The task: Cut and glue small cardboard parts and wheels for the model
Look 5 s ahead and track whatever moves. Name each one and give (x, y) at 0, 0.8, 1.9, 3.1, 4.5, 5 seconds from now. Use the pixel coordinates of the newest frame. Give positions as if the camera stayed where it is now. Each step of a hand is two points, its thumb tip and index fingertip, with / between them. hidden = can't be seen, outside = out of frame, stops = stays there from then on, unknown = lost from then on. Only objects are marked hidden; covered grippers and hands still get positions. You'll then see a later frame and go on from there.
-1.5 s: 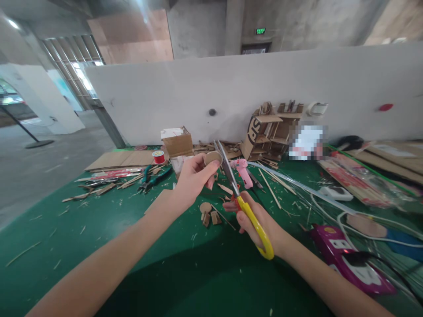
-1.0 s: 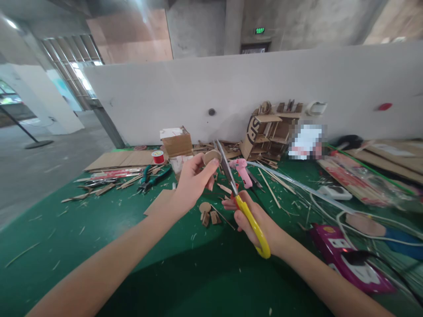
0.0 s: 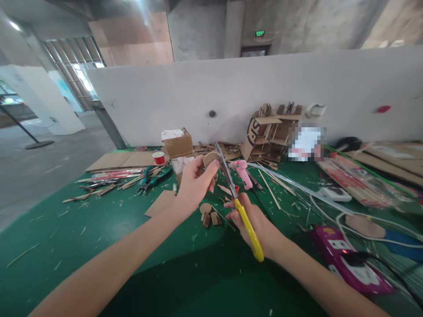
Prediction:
left hand: (220, 160)/(215, 172) (221, 160)/(216, 172) (218, 162)/(210, 170) (216, 161)/(210, 169) (216, 168)/(210, 169) (215, 169)/(204, 170)

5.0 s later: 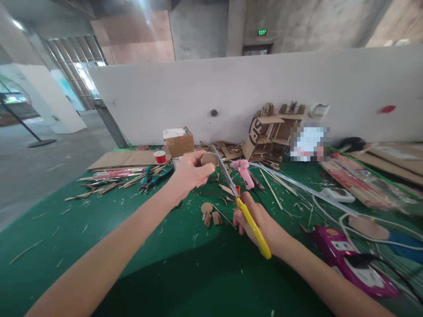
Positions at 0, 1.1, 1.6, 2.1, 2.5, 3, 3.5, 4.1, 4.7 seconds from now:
yellow and red handled scissors: (238, 199) (239, 199) (240, 200) (241, 197) (241, 196) (241, 191) (233, 194) (231, 192) (228, 187)
round cardboard wheel: (209, 160) (209, 156) (211, 155) (210, 152) (210, 155) (208, 154) (203, 196) (205, 206) (198, 198)
round cardboard wheel: (207, 208) (207, 208) (207, 208) (207, 208) (207, 208) (207, 208) (207, 208) (209, 210) (196, 202)
left hand: (217, 169)/(206, 169) (215, 157)/(212, 165) (210, 151)/(212, 157) (211, 154)/(208, 146) (211, 154)/(206, 145) (213, 159)/(204, 149) (202, 205)/(206, 189) (209, 217)/(213, 211) (203, 202)/(210, 195)
right hand: (232, 209)/(237, 210) (232, 210)/(237, 209) (231, 211)/(232, 205) (231, 208)/(233, 203) (232, 207)/(234, 205) (232, 194)/(235, 200) (223, 206)/(232, 207) (224, 205)/(232, 205) (227, 202)/(232, 203)

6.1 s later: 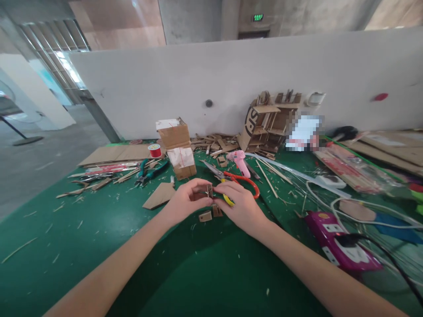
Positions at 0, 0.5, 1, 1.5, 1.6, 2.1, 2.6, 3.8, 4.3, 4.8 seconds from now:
round cardboard wheel: (209, 190) (207, 189) (194, 189) (195, 184) (196, 183) (193, 188) (191, 198) (207, 199) (212, 191) (212, 190)
thin wooden stick: (215, 199) (215, 199) (215, 199) (215, 199) (215, 199) (211, 199) (213, 201) hidden (231, 188) (230, 192)
left hand: (214, 201)/(213, 187) (207, 192)/(210, 189) (195, 197)/(198, 188) unknown
right hand: (217, 197)/(212, 192) (212, 201)/(208, 191) (218, 203)/(220, 203) (220, 209)/(214, 207) (222, 209)/(215, 207) (223, 203)/(217, 197) (223, 201)/(224, 202) (216, 199)/(212, 189) (218, 191)/(217, 192) (215, 188)/(218, 193)

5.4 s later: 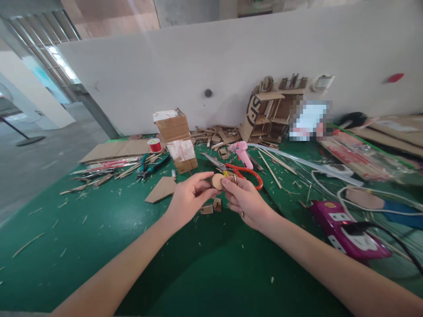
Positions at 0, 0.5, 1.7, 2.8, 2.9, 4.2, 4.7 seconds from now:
yellow and red handled scissors: (225, 168) (225, 168) (225, 168) (227, 165) (244, 164) (245, 163) (231, 179)
round cardboard wheel: (218, 181) (219, 182) (215, 183) (205, 177) (207, 179) (210, 178) (194, 167)
thin wooden stick: (238, 194) (240, 194) hidden (228, 202) stops
left hand: (218, 190)/(215, 174) (219, 185)/(217, 176) (219, 186)/(219, 182) (207, 178)/(207, 178) (209, 182)/(209, 181) (214, 179)/(213, 178) (198, 167)/(198, 167)
right hand: (219, 178)/(225, 186) (220, 178)/(226, 187) (220, 188)/(221, 189) (230, 190)/(238, 190) (219, 188)/(232, 188) (222, 176)/(225, 183) (230, 198)/(239, 198)

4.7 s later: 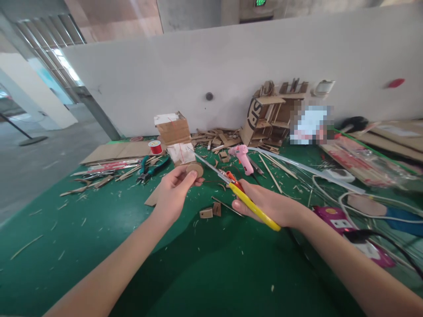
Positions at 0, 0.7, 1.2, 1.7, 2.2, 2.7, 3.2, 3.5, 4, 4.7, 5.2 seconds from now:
yellow and red handled scissors: (231, 184) (240, 183) (243, 180) (242, 181) (241, 180) (240, 184) (240, 184) (239, 185) (240, 186) (236, 176) (251, 170)
round cardboard wheel: (194, 171) (203, 159) (207, 152) (208, 153) (207, 152) (204, 154) (203, 155) (202, 156) (202, 156) (224, 180) (233, 180)
left hand: (197, 171)/(198, 171) (207, 159)/(206, 159) (211, 153)/(211, 152) (211, 154)/(210, 154) (210, 153)/(210, 153) (206, 157)/(207, 157) (205, 157)/(207, 156) (204, 157)/(206, 156) (204, 157)/(205, 157) (225, 184)/(225, 182) (235, 182)/(235, 184)
right hand: (230, 204)/(239, 203) (239, 202)/(238, 204) (240, 200)/(237, 197) (236, 192)/(247, 203) (234, 193)/(249, 201) (235, 199)/(243, 201) (236, 196)/(250, 203) (236, 200)/(246, 207) (233, 199)/(248, 204) (224, 198)/(228, 183) (231, 186)/(240, 181)

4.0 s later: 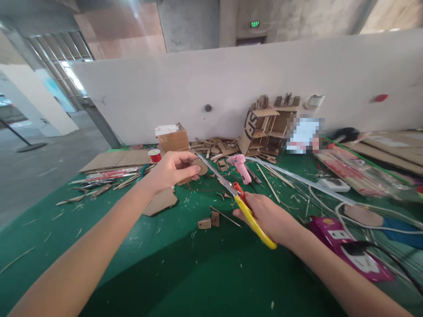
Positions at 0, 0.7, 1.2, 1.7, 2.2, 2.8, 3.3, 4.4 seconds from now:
yellow and red handled scissors: (237, 195) (234, 186) (247, 181) (241, 188) (237, 192) (237, 192) (237, 194) (240, 188)
round cardboard wheel: (200, 166) (222, 190) (230, 190) (208, 169) (207, 168) (207, 170) (207, 170) (204, 168)
left hand: (202, 168)/(203, 168) (222, 194)/(223, 192) (232, 192)/(233, 194) (211, 167)/(211, 172) (207, 166)/(208, 168) (208, 167)/(208, 174) (208, 168)/(209, 171) (206, 166)/(208, 166)
right hand: (231, 209)/(246, 214) (221, 208)/(226, 193) (229, 197)/(238, 191) (233, 202)/(239, 201) (231, 202)/(239, 207) (232, 202)/(244, 209) (232, 207)/(244, 212) (234, 198)/(249, 209)

